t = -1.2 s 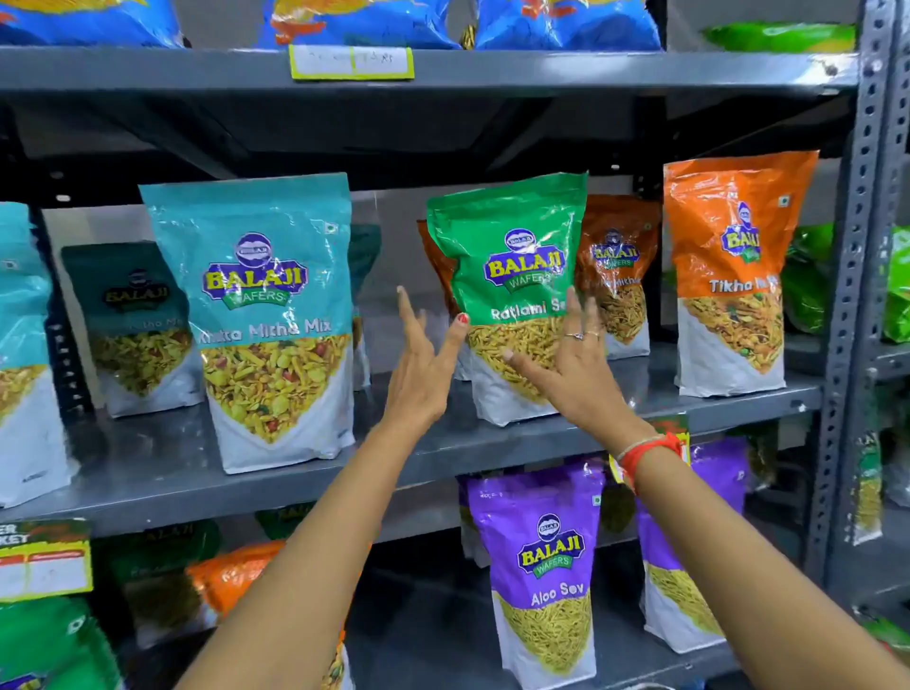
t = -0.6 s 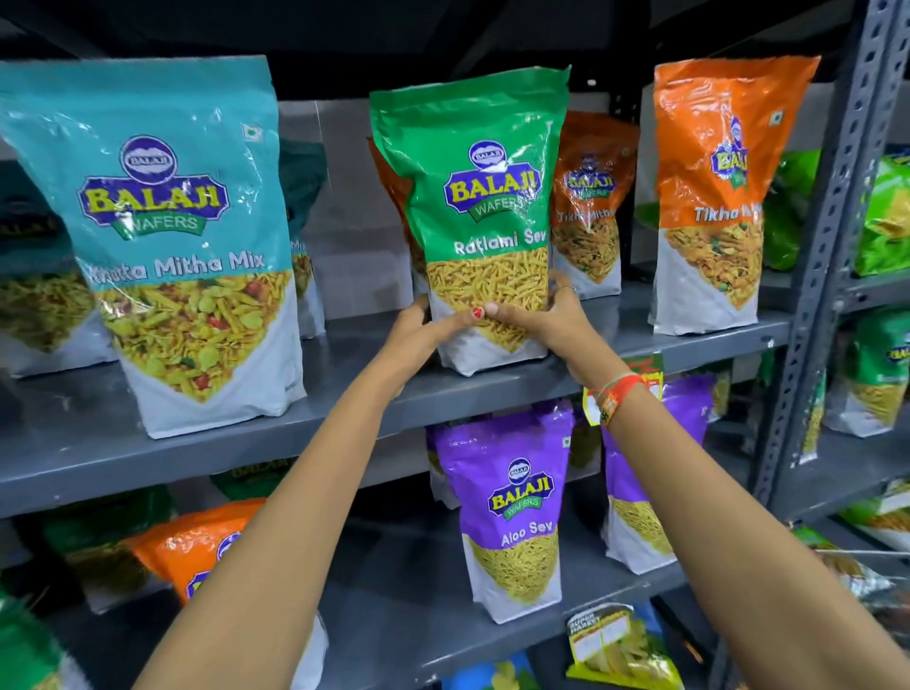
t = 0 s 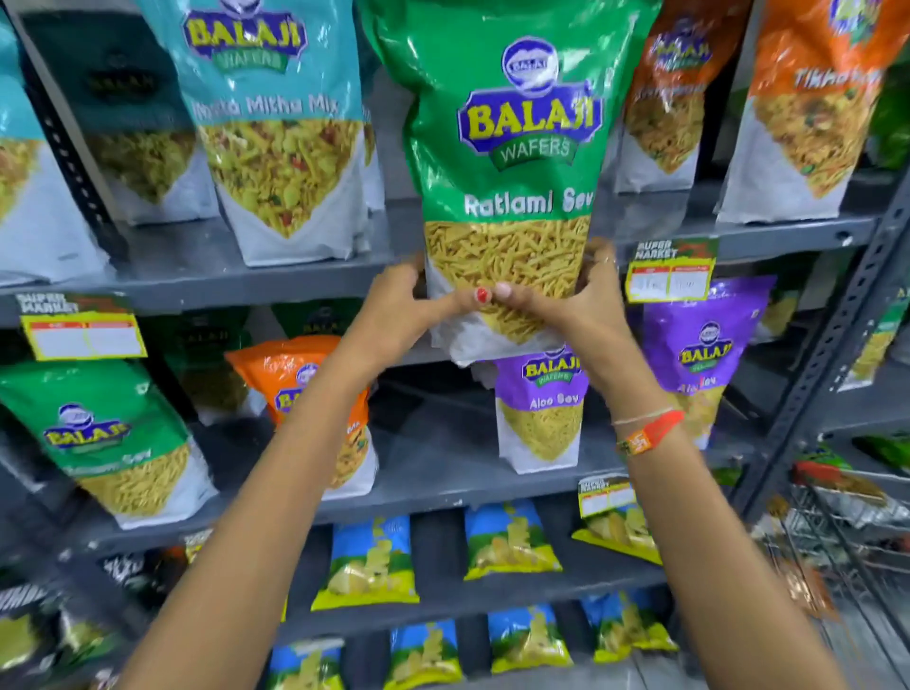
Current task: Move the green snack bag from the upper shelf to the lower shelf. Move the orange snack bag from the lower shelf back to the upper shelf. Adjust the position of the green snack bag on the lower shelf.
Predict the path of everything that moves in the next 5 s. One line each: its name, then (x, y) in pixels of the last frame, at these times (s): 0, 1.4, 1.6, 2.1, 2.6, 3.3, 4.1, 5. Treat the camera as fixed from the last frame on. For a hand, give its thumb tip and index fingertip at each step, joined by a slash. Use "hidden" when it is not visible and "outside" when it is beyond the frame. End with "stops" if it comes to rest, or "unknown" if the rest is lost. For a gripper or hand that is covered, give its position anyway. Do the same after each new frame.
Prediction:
green Ratlami Sev snack bag: (512, 164) (433, 399) (433, 399) (433, 399) (433, 399) (433, 399) (433, 399) (414, 398)
orange Tikha Mitha snack bag: (313, 413) (313, 413) (313, 413) (276, 404) (281, 388) (559, 27) (565, 203) (565, 203)
left hand: (483, 295)/(473, 269) (343, 475)/(323, 465) (312, 461)/(269, 447) (297, 473)/(273, 449) (300, 481)/(273, 454) (533, 137)/(482, 122) (483, 187)/(468, 152) (390, 442)/(387, 433)
right hand: (495, 294)/(556, 250) (390, 492)/(401, 467) (338, 478)/(365, 442) (291, 467)/(331, 430) (308, 478)/(347, 421) (544, 169)/(601, 112) (555, 213)/(583, 185) (414, 467)/(446, 431)

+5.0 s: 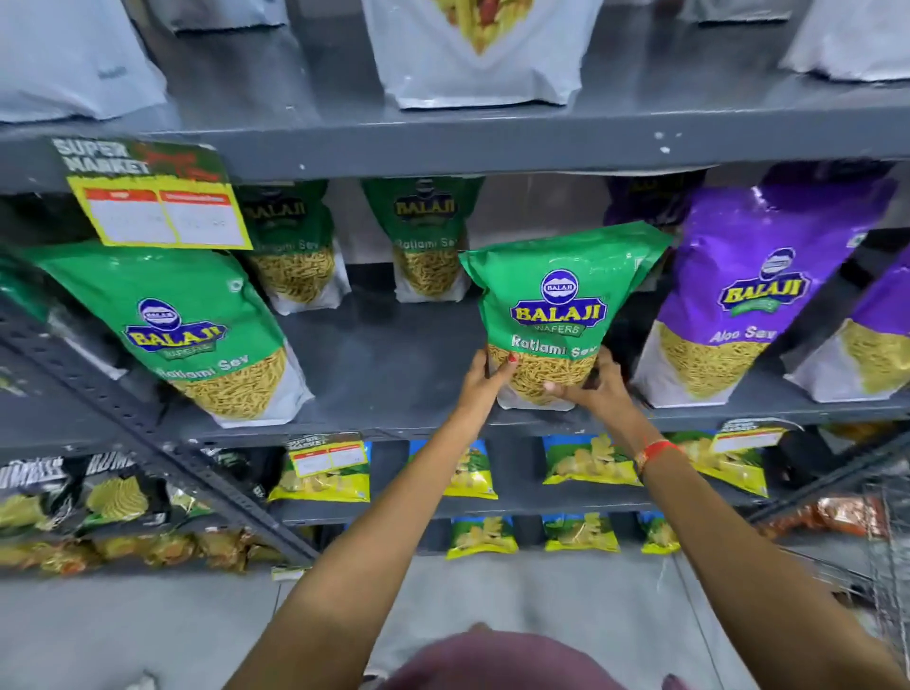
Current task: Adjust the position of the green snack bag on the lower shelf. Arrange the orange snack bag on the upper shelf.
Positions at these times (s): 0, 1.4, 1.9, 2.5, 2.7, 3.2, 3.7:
green Ratlami Sev snack bag: (552, 316) (409, 323) (428, 299) stops
orange Tikha Mitha snack bag: (860, 36) (860, 36) (860, 36) (860, 36) outside outside outside
left hand: (513, 364)/(510, 353) (383, 372)/(377, 354) (467, 318)/(462, 305) outside outside outside outside
right hand: (541, 394)/(572, 353) (421, 398)/(458, 348) (557, 350)/(577, 315) outside outside outside outside

